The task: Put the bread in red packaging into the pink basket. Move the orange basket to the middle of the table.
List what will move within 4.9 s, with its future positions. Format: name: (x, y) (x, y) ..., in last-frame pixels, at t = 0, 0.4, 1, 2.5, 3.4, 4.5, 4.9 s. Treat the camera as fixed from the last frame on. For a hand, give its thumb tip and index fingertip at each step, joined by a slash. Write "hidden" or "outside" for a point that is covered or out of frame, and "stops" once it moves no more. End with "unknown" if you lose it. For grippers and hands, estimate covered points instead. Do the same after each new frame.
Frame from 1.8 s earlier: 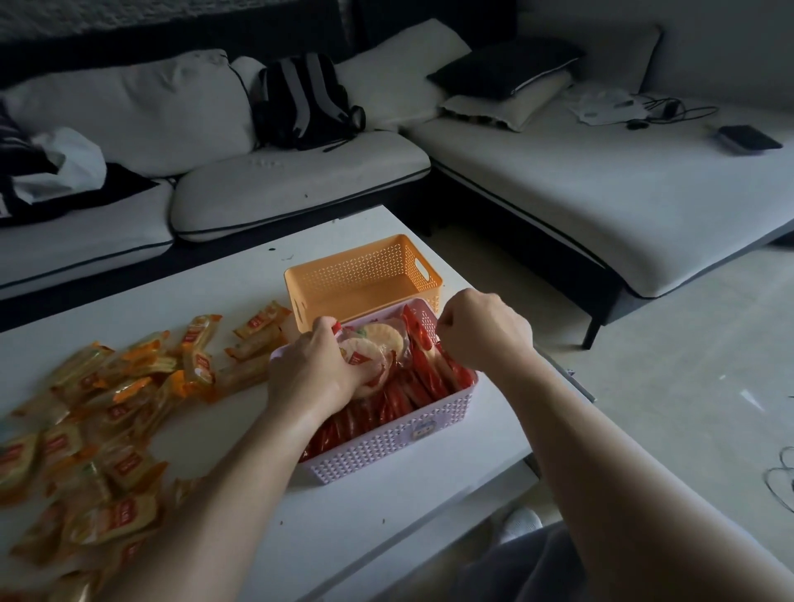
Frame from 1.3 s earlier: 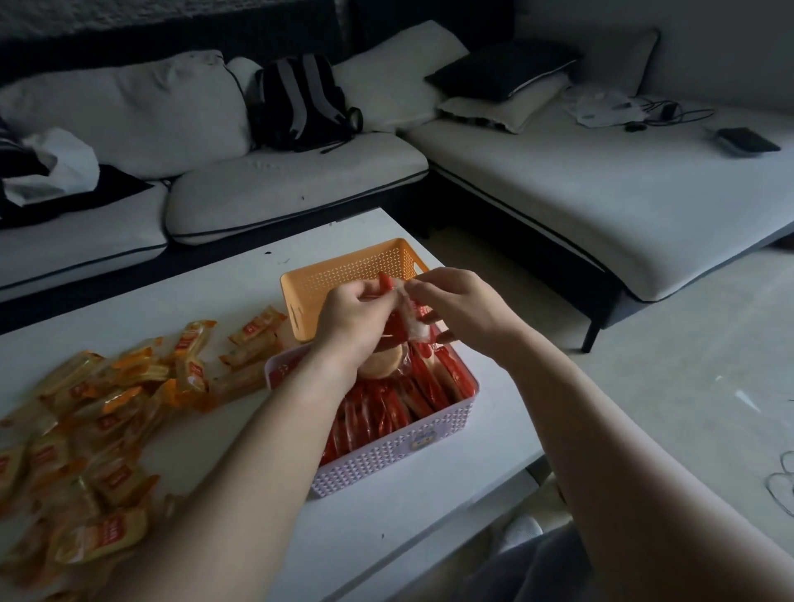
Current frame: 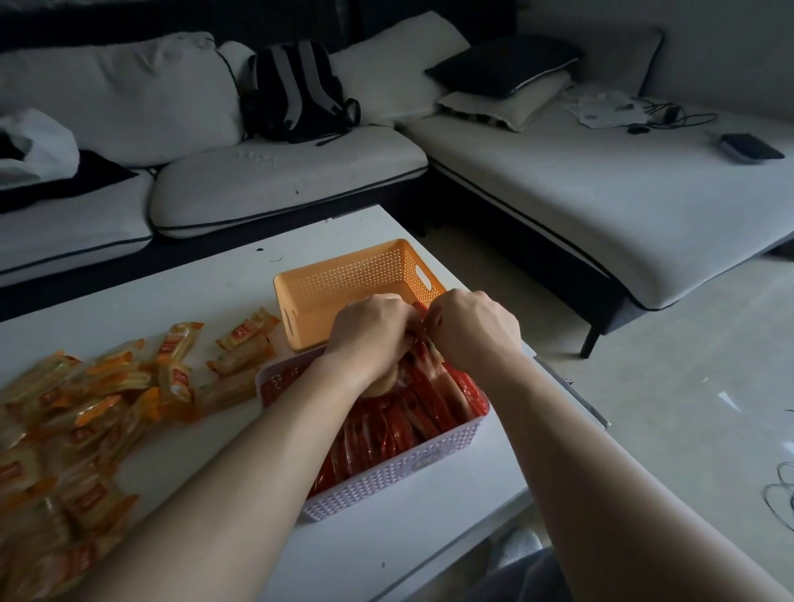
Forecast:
pink basket: (378, 432) (378, 432) (378, 432) (378, 432) (378, 432) (378, 432) (372, 403)
red-wrapped bread packet: (382, 381) (382, 381) (381, 361) (440, 404) hidden hidden hidden
left hand: (409, 324)/(423, 323) (418, 326)/(422, 328) (379, 330)/(382, 319) (434, 379)/(442, 375) (277, 428)/(296, 419) (51, 528)/(31, 491) (289, 313)/(284, 342)
right hand: (444, 321)/(431, 323) (435, 332)/(430, 333) (386, 323)/(385, 325) (439, 359)/(462, 373) (271, 416)/(276, 410) (128, 444)/(156, 429) (252, 488)/(264, 440)

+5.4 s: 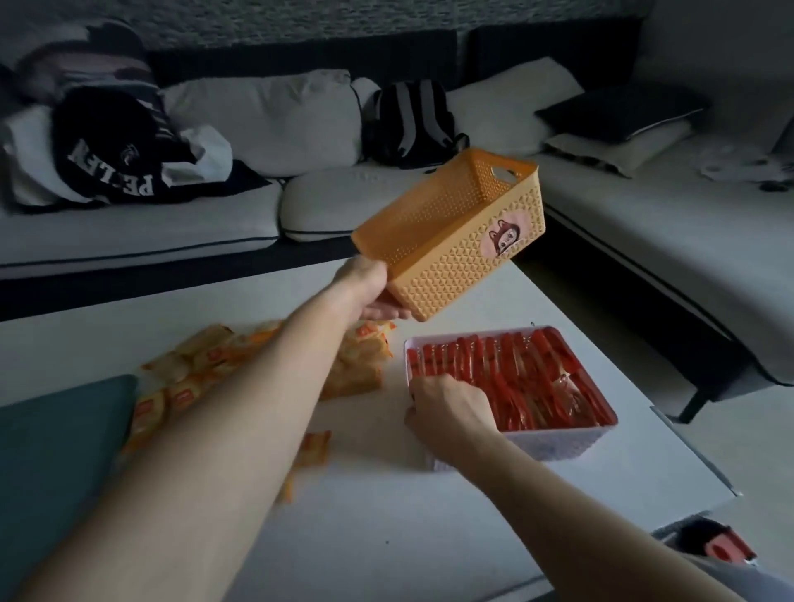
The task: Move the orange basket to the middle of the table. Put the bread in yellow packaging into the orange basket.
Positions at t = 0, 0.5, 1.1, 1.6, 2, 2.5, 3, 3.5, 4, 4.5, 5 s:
pink basket: (509, 395) (490, 368) (452, 318) stops
orange basket: (452, 233) (398, 323) (499, 458) (494, 421) (459, 429) stops
bunch of yellow-wrapped bread packets: (304, 453) (304, 453) (304, 453) (304, 453) (227, 470) (211, 457) (197, 459) (183, 441) (178, 471) (202, 455) (488, 413)
left hand: (377, 270)/(401, 290) (291, 364)/(317, 390) (381, 484)/(390, 499) (391, 427)/(386, 444) (192, 495)/(219, 436) (183, 475)/(174, 470) (218, 527)/(188, 476) (161, 483)/(146, 484) (151, 474)/(142, 485) (184, 447)/(175, 440) (483, 366)/(448, 355)
right hand: (421, 402)/(419, 404) (400, 438)/(409, 442) (590, 388)/(579, 430) (473, 387)/(494, 346) (240, 499)/(271, 416) (261, 470)/(278, 429) (175, 460)/(242, 394) (190, 431)/(229, 388) (146, 486)/(178, 461) (182, 457)/(209, 434) (472, 361)/(480, 367)

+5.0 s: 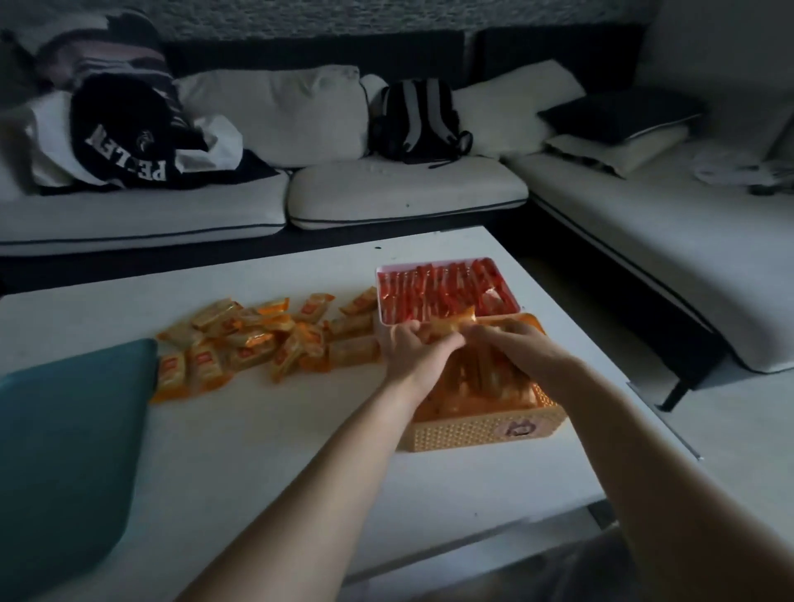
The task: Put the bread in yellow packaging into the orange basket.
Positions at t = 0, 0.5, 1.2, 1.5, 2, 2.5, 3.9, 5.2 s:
bunch of yellow-wrapped bread packets: (474, 370) (429, 413) (429, 413) (429, 413) (429, 413) (429, 413) (429, 413) (419, 398)
left hand: (471, 330)/(440, 324) (385, 412)/(400, 391) (361, 373)/(352, 348) (360, 380)/(359, 349) (363, 374)/(364, 366) (364, 376)/(364, 367) (372, 378)/(377, 363) (397, 396)/(396, 349)
right hand: (461, 327)/(468, 334) (471, 349)/(474, 357) (388, 363)/(359, 344) (373, 365)/(352, 348) (398, 417)/(395, 391) (399, 364)/(416, 366) (428, 366)/(423, 367) (415, 374)/(409, 348)

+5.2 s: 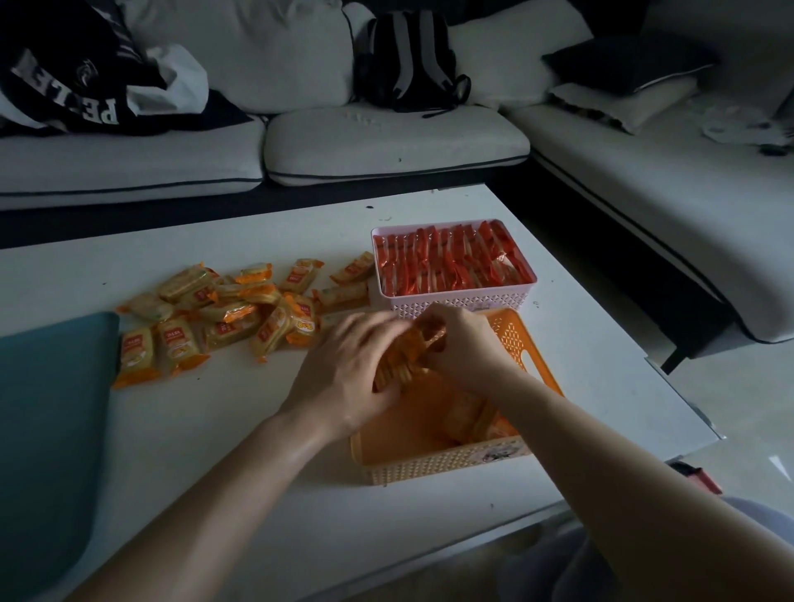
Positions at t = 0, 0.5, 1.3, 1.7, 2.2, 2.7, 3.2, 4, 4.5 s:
bunch of yellow-wrapped bread packets: (434, 385) (449, 393) (459, 383) (462, 381) (472, 379) (476, 379) (472, 377) (469, 369) (457, 361)
left hand: (405, 379)/(403, 325) (413, 388)/(424, 338) (427, 385)/(434, 331) (433, 373)/(446, 331) (436, 369)/(444, 334) (452, 365)/(465, 336) (452, 365)/(463, 333) (469, 376)/(482, 333) (465, 365)/(479, 331)
right hand: (424, 353)/(415, 324) (462, 388)/(449, 347) (437, 331)/(450, 345) (470, 365)/(475, 353) (481, 334)/(448, 314) (490, 329)/(484, 304) (486, 364)/(485, 357) (503, 345)/(505, 328) (488, 382)/(486, 354)

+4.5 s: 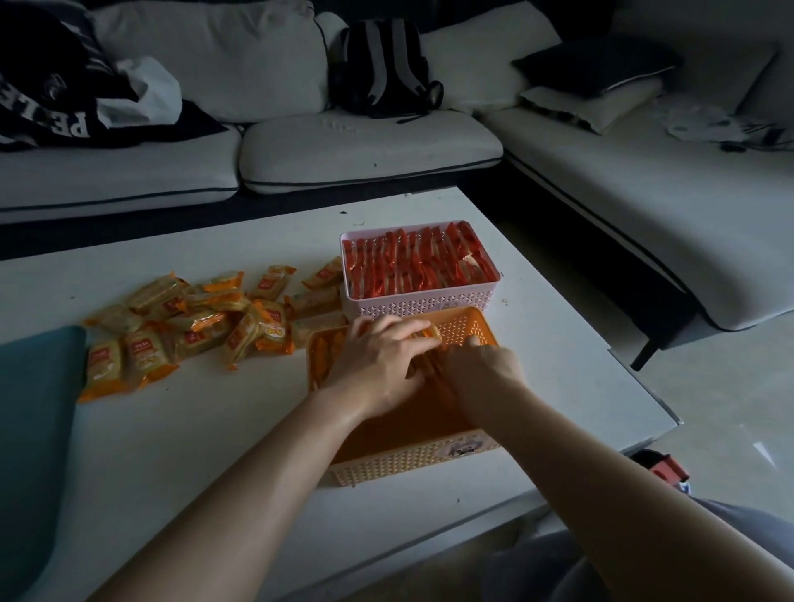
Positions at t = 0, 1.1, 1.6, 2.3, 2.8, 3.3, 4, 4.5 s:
bunch of yellow-wrapped bread packets: (422, 360) (399, 359) (362, 351) stops
bunch of yellow-wrapped bread packets: (191, 341) (191, 341) (191, 340) (191, 357) (192, 360) (221, 357) (204, 417) (319, 336)
left hand: (428, 364)/(443, 330) (378, 354)/(389, 319) (156, 388)/(136, 347) (183, 379)/(146, 341) (151, 387)/(122, 339) (198, 368)/(166, 328) (180, 384)/(188, 388) (316, 318)/(288, 292)
right hand: (452, 380)/(451, 353) (433, 294)/(415, 300) (226, 367)/(241, 289) (188, 380)/(181, 313) (193, 353)/(199, 331) (238, 347)/(267, 316) (183, 398)/(192, 416) (318, 323)/(317, 308)

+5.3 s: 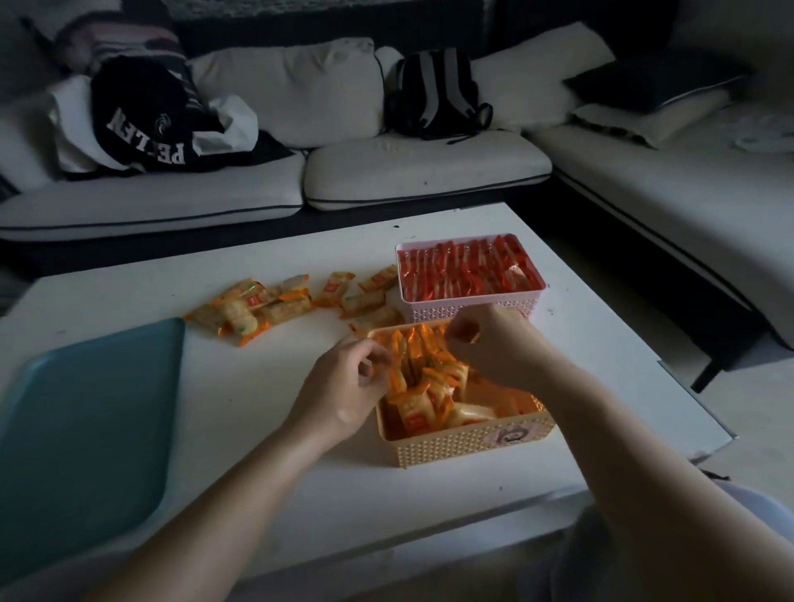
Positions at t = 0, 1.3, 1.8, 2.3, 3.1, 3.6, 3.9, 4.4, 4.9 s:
bunch of yellow-wrapped bread packets: (437, 400) (439, 397) (423, 394) (417, 394) (419, 395) (420, 395) (412, 393) (431, 388) (439, 398)
left hand: (390, 368)/(392, 361) (385, 384)/(392, 376) (399, 393)/(389, 375) (384, 376)/(386, 377) (406, 388)/(402, 356) (406, 384)/(393, 365) (394, 389)/(393, 353) (418, 389)/(422, 353) (422, 379)/(430, 357)
right hand: (452, 339)/(450, 341) (468, 353)/(443, 342) (456, 358)/(424, 354) (441, 351)/(409, 352) (442, 356)/(432, 351) (443, 360)/(423, 351) (424, 377)/(402, 352) (452, 409)/(445, 405) (474, 404)/(450, 396)

